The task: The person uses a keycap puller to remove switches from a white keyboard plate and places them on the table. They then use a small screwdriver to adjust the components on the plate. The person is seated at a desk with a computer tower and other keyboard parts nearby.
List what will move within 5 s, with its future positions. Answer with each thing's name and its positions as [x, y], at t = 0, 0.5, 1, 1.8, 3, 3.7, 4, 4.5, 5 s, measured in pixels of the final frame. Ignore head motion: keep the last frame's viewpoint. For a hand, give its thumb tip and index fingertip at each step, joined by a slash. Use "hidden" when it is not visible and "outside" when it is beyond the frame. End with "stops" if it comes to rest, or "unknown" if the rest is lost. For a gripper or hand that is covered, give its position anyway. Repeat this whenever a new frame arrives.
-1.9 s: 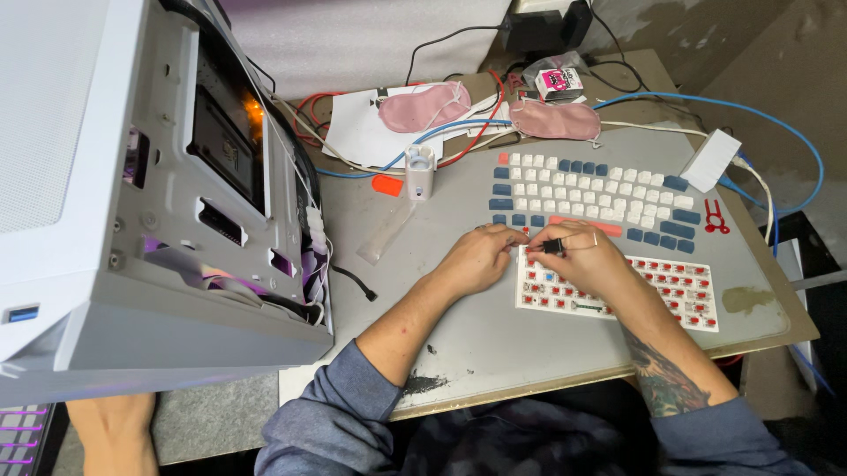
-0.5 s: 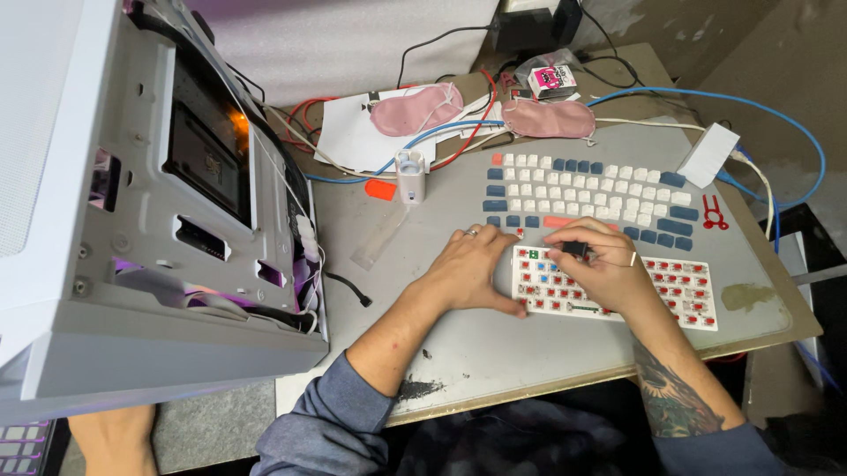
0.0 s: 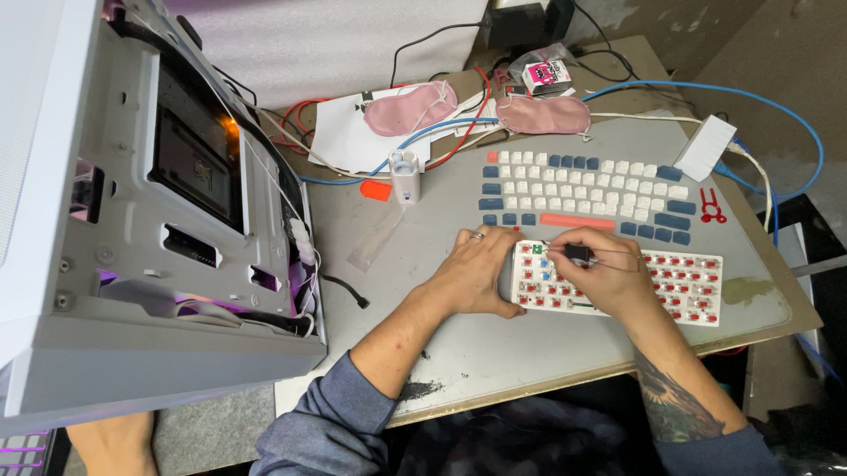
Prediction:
black-handled wire keycap and switch puller: [580, 253] [574, 262] [570, 262] [567, 247] [551, 237] stops
right hand: [551, 255]/[556, 246] [546, 263]/[553, 250] [542, 261]/[547, 250] [538, 257]/[537, 242] [531, 257]/[532, 245] stops

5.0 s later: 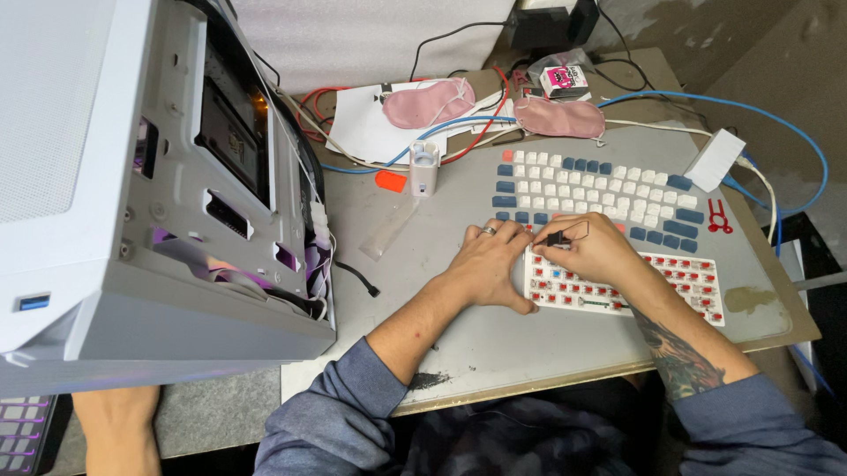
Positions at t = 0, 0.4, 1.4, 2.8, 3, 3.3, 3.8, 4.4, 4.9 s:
black-handled wire keycap and switch puller: [556, 238] [558, 234] [550, 230] [573, 225] [579, 224] [572, 228] [566, 229] [560, 235] [560, 235]
left hand: [527, 317]/[529, 242] [525, 316]/[529, 241] [527, 316]/[529, 236] [532, 242]/[537, 239] [532, 243]/[538, 238] [518, 241]/[526, 235] [532, 255]/[535, 240] stops
right hand: [538, 251]/[536, 245] [538, 250]/[538, 242] [544, 249]/[542, 234] [551, 238]/[548, 232] [554, 238]/[549, 231] [548, 241]/[548, 236] [540, 244]/[547, 235] [542, 250]/[550, 236] [545, 253]/[549, 236]

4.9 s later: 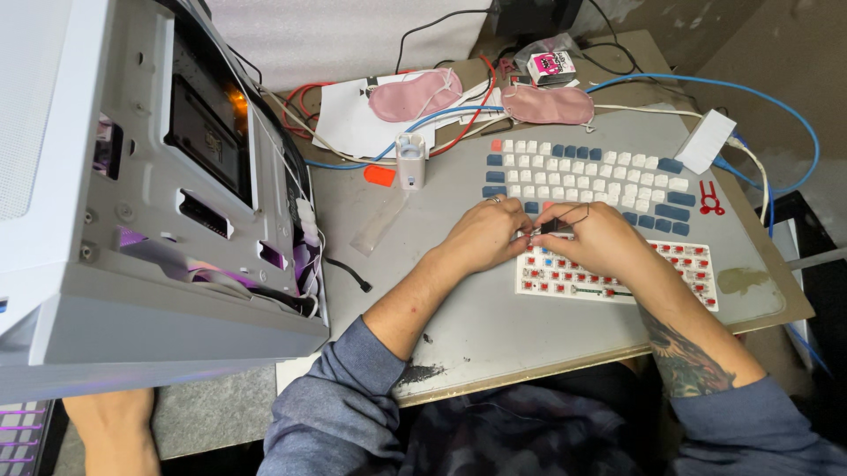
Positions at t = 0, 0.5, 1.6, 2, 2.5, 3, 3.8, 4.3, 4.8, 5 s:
left hand: [528, 245]/[526, 232] [526, 245]/[523, 231] [522, 241]/[523, 230] [521, 245]/[520, 232] [523, 255]/[524, 232] [532, 313]/[526, 231] stops

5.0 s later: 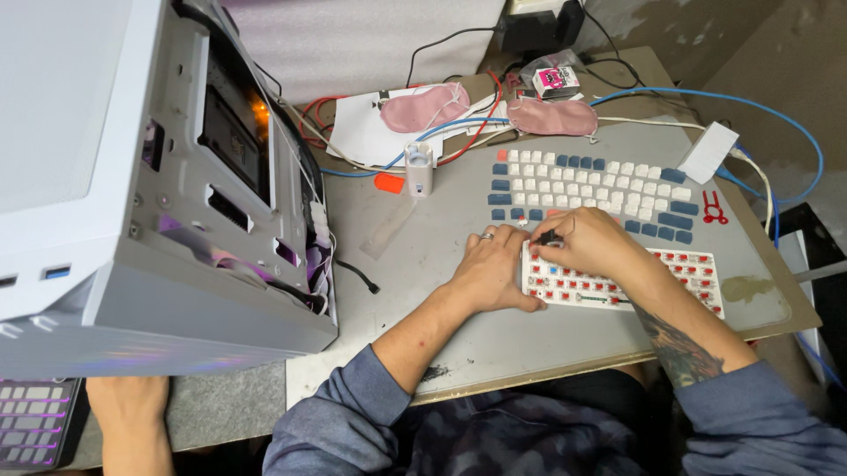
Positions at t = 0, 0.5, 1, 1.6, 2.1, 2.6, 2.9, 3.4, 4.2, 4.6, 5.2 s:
black-handled wire keycap and switch puller: [548, 237] [568, 248] [576, 253] [555, 228] [556, 224] [560, 232] [576, 211] [577, 226] [576, 228] [571, 235] [557, 231]
left hand: [537, 313]/[528, 240] [538, 305]/[536, 229] [539, 301]/[539, 229] [537, 306]/[531, 232] [537, 311]/[531, 237] [538, 309]/[530, 234] [531, 264]/[532, 233] [527, 244]/[523, 243] [527, 248]/[526, 237] [517, 238]/[516, 235] [531, 308]/[527, 232]
right hand: [538, 251]/[537, 240] [549, 255]/[545, 238] [553, 255]/[554, 240] [538, 244]/[539, 235] [537, 245]/[537, 239] [543, 247]/[540, 233] [570, 223]/[566, 217] [605, 234]/[588, 227] [606, 234]/[590, 228] [613, 233]/[592, 229] [547, 237]/[538, 231]

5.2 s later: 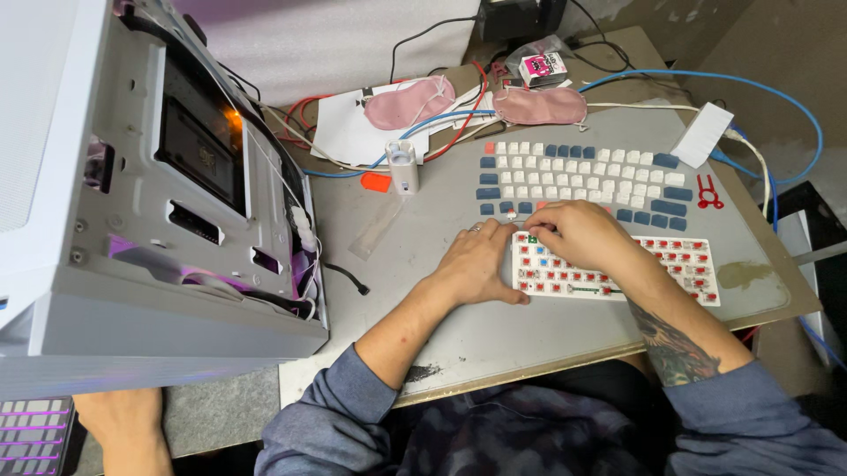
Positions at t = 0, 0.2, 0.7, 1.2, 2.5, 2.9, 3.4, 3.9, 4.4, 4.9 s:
white keyboard plate with red switches: [614, 268] [615, 269] [620, 270] [618, 272] [614, 271] [614, 271] [614, 268] [617, 269] [638, 271] [638, 271]
left hand: [521, 307]/[515, 229] [521, 307]/[519, 226] [520, 306]/[522, 226] [519, 307]/[520, 228] [521, 305]/[518, 226] [522, 311]/[517, 237] [527, 315]/[514, 235] [526, 319]/[516, 237] [538, 245]/[532, 242] [698, 221]/[707, 199]
right hand: [536, 234]/[527, 228] [535, 233]/[531, 225] [537, 236]/[536, 229] [530, 235]/[540, 232] [526, 249]/[525, 234] [524, 241]/[542, 239] [520, 244]/[542, 249] [532, 228]/[540, 229] [658, 201]/[659, 199] [726, 217]/[729, 204]

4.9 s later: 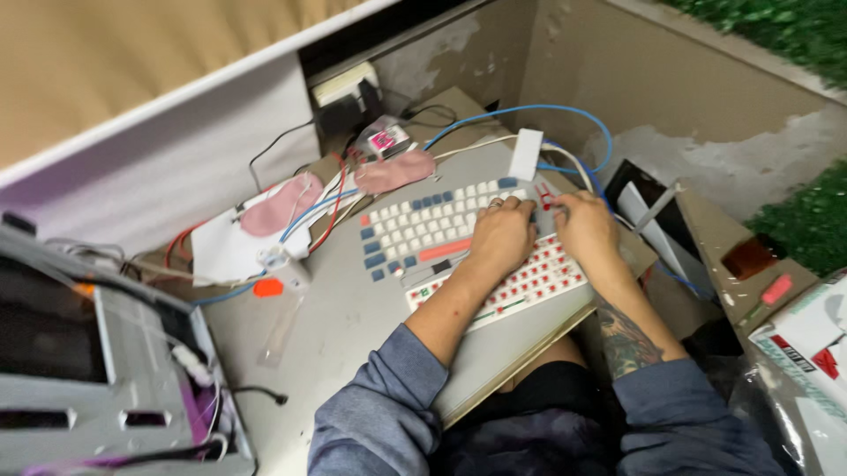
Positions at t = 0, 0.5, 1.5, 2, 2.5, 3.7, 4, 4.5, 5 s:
white keyboard plate with red switches: [499, 286] [499, 286] [499, 286] [488, 287] [483, 289] [484, 293] stops
red plastic keycap puller: [545, 197] [568, 212] [429, 279] [416, 295] hidden hidden hidden hidden hidden
left hand: [531, 228]/[532, 208] [545, 212]/[547, 201] [421, 276]/[423, 274] [426, 360]/[398, 276] [423, 357]/[389, 269] [422, 360]/[385, 268] [421, 360]/[387, 266] [422, 361]/[383, 265] [426, 362]/[369, 263]
right hand: [558, 215]/[556, 204] [562, 218]/[571, 207] [439, 284]/[433, 276] [424, 301]/[422, 292] [414, 296]/[404, 280] [419, 302]/[414, 285] [421, 304]/[412, 284] [417, 299]/[402, 285] [430, 293]/[425, 292]

